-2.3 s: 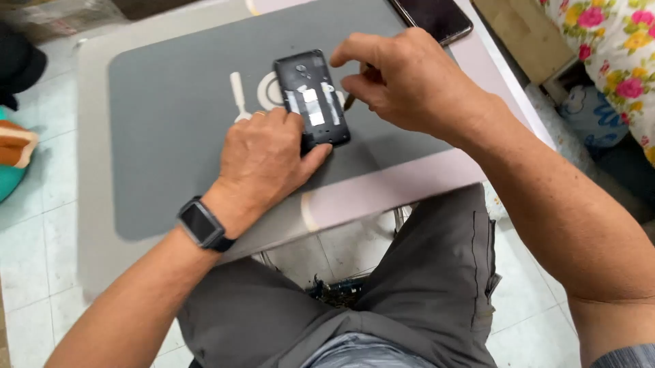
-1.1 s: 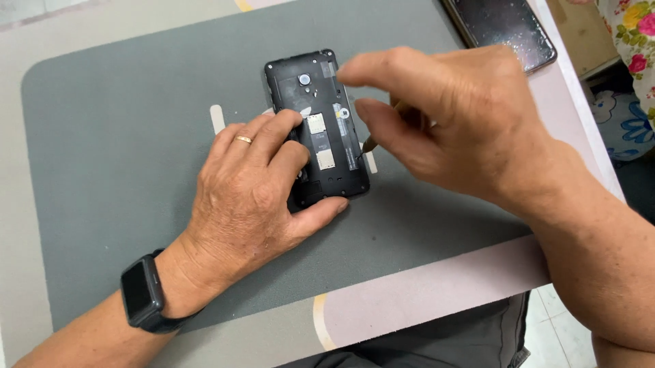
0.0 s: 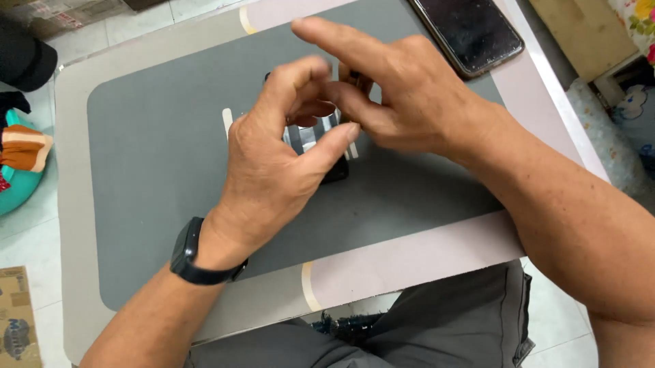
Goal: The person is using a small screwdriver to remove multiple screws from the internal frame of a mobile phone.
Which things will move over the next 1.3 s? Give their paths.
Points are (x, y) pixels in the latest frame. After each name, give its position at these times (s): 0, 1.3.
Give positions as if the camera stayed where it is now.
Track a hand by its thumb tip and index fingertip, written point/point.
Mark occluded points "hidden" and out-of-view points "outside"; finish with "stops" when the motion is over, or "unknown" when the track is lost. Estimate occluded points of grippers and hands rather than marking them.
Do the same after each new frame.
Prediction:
small brass-colored screwdriver: (353, 82) (299, 123)
left hand: (347, 131)/(328, 77) (343, 126)/(307, 125)
right hand: (342, 80)/(306, 24) (325, 161)/(362, 153)

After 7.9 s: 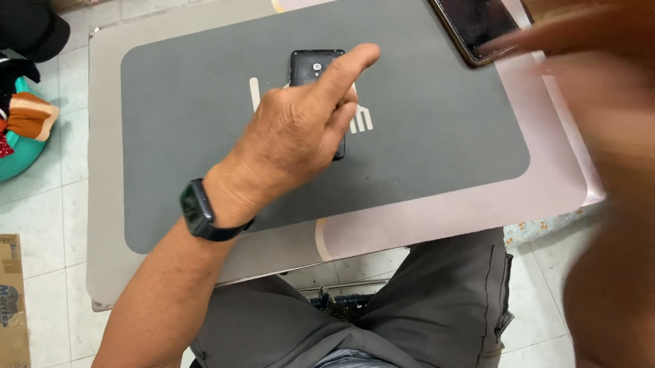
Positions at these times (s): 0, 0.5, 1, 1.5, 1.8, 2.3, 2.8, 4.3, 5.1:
black phone with back cover removed: (316, 78) (318, 105) (320, 131) (305, 127) stops
small brass-colored screwdriver: hidden (346, 95) (341, 106) (333, 108) (341, 105) (342, 102) (337, 100) (346, 133) (348, 135)
left hand: (337, 106)/(369, 59) (333, 125)/(333, 110) (343, 94)/(339, 83) (290, 106)/(287, 81) stops
right hand: (454, 77)/(460, 31) (337, 94)/(339, 84) (329, 107)/(323, 102) (313, 117)/(298, 97) (314, 109)/(311, 89) (322, 97)/(316, 93) (335, 96)/(301, 81) (335, 109)/(315, 132) (330, 118)/(327, 136)

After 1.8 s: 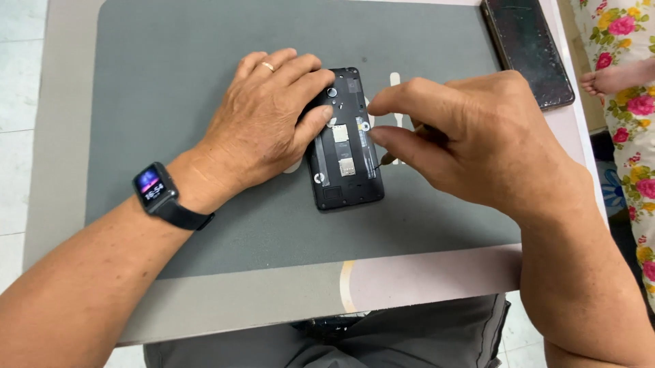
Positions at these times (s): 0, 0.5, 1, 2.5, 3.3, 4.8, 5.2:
small brass-colored screwdriver: (414, 138) (415, 134) (410, 130) (422, 178) (422, 178) (405, 203) (403, 203)
left hand: (327, 108)/(330, 80) (322, 106)/(329, 80) (322, 109)/(328, 79) (322, 108)/(328, 80) (325, 109)/(329, 79) (321, 100)/(324, 92) (321, 99)/(321, 94)
right hand: (375, 132)/(382, 110) (387, 120)/(385, 116) (406, 124)/(373, 98) (411, 144)/(383, 168) (397, 150)/(394, 175) (414, 194)/(383, 160) (410, 188)/(396, 157)

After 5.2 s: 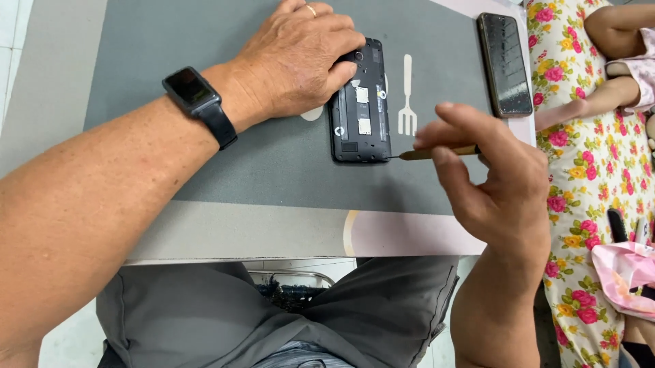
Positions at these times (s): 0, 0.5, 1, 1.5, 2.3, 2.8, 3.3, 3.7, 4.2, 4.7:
right hand: (441, 142)/(442, 109) (441, 132)/(458, 96) (450, 124)/(452, 102) (441, 145)/(438, 113) (445, 130)/(455, 110) (452, 153)/(445, 116) (438, 141)/(449, 118) (444, 146)/(455, 108) stops

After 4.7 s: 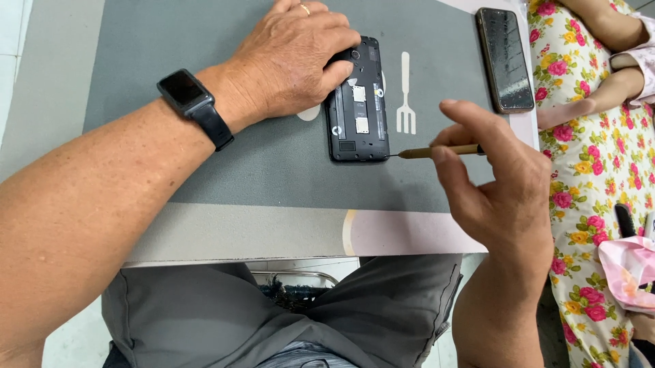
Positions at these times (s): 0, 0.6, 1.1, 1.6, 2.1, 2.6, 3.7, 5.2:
small brass-colored screwdriver: (437, 151) (440, 152) (440, 150) (439, 150) (438, 151) (425, 157) (417, 145) (422, 134)
left hand: (348, 61)/(343, 59) (347, 60)/(345, 60) (349, 59)/(347, 60) (348, 59)/(344, 60) (348, 59)/(342, 62) (347, 60)/(340, 62) (346, 61)/(342, 61) (351, 68)/(358, 46)
right hand: (444, 144)/(450, 106) (445, 140)/(451, 110) (450, 142)/(454, 105) (450, 146)/(449, 106) (439, 137)/(445, 116) (439, 140)/(435, 126) (415, 131)/(405, 108) (412, 122)/(387, 113)

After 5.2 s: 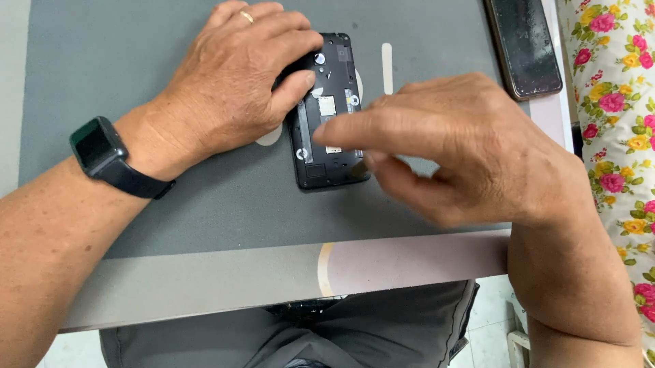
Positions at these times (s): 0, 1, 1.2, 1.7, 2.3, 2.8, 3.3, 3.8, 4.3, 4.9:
small brass-colored screwdriver: (381, 159) (374, 160) (368, 164) (367, 168) (353, 175) (359, 171) (359, 171) (362, 168) (376, 157) (377, 161)
right hand: (370, 143)/(331, 139) (351, 124)/(340, 130) (381, 148)/(329, 146) (383, 141)/(332, 149) (363, 138)/(327, 144) (365, 122)/(335, 139) (369, 133)/(339, 147) (367, 132)/(335, 141) (379, 128)/(345, 136) (374, 127)/(347, 144)

